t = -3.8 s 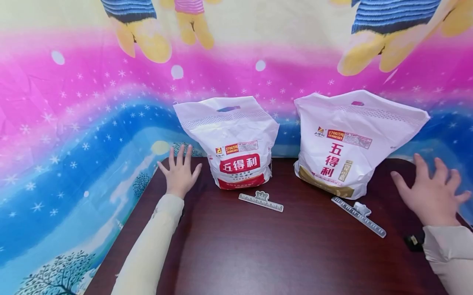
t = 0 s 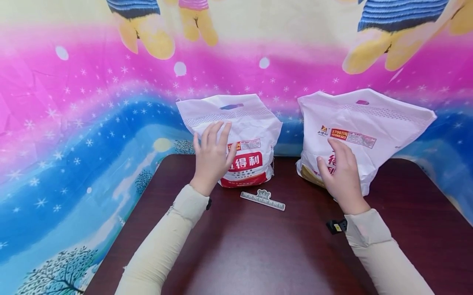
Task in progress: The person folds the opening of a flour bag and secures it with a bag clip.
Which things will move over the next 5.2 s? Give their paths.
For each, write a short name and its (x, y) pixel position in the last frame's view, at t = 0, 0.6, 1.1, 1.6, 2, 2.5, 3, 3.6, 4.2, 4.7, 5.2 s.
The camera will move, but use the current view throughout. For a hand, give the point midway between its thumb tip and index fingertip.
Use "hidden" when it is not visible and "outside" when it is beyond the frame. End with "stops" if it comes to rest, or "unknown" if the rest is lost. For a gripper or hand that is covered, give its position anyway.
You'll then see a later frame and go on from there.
left hand: (235, 133) (240, 128) (244, 121) (250, 114) (251, 107) (251, 102) (249, 101) (251, 98) (256, 99) (253, 97) (249, 97)
right hand: (327, 149) (315, 146) (306, 147) (300, 146) (297, 141) (294, 135) (288, 136) (284, 136) (282, 132) (277, 133) (276, 136)

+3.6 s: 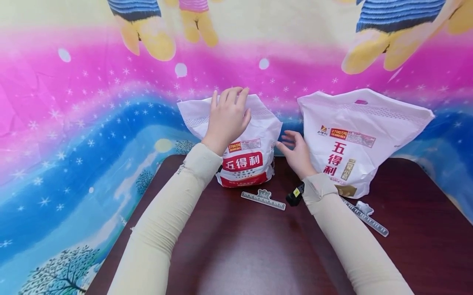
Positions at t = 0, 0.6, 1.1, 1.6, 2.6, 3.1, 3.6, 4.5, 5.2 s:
left hand: (251, 98) (255, 99) (253, 97) (249, 98) (244, 99) (243, 102) (242, 105) unknown
right hand: (284, 136) (282, 132) (277, 133) (275, 136) (278, 136) (279, 139) (280, 139) (275, 122) (269, 126)

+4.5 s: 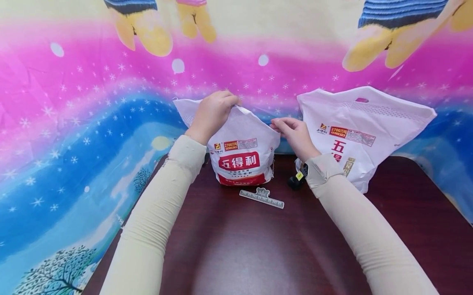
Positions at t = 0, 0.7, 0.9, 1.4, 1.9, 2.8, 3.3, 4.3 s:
right hand: (275, 120) (268, 124) (267, 126) (261, 128) (258, 129) stops

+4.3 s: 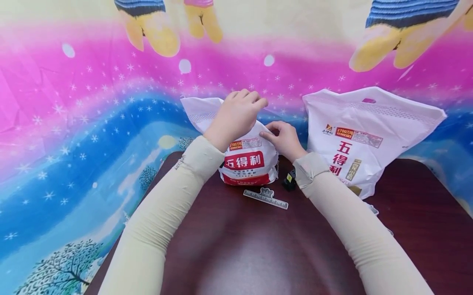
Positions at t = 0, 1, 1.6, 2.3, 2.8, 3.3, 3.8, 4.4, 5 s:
left hand: (264, 109) (260, 123) (260, 125) (258, 123) (255, 121) (250, 118) (246, 117) (243, 114) (238, 110)
right hand: (262, 132) (266, 132) (267, 134) (271, 137) (274, 140) (274, 141) stops

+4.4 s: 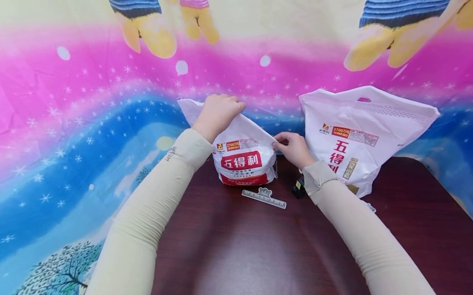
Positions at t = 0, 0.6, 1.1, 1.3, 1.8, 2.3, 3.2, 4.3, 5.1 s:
left hand: (239, 115) (235, 110) (233, 112) stops
right hand: (274, 142) (274, 142) (275, 142) (274, 142) (274, 142) (274, 142) (274, 143) (277, 150) (270, 171)

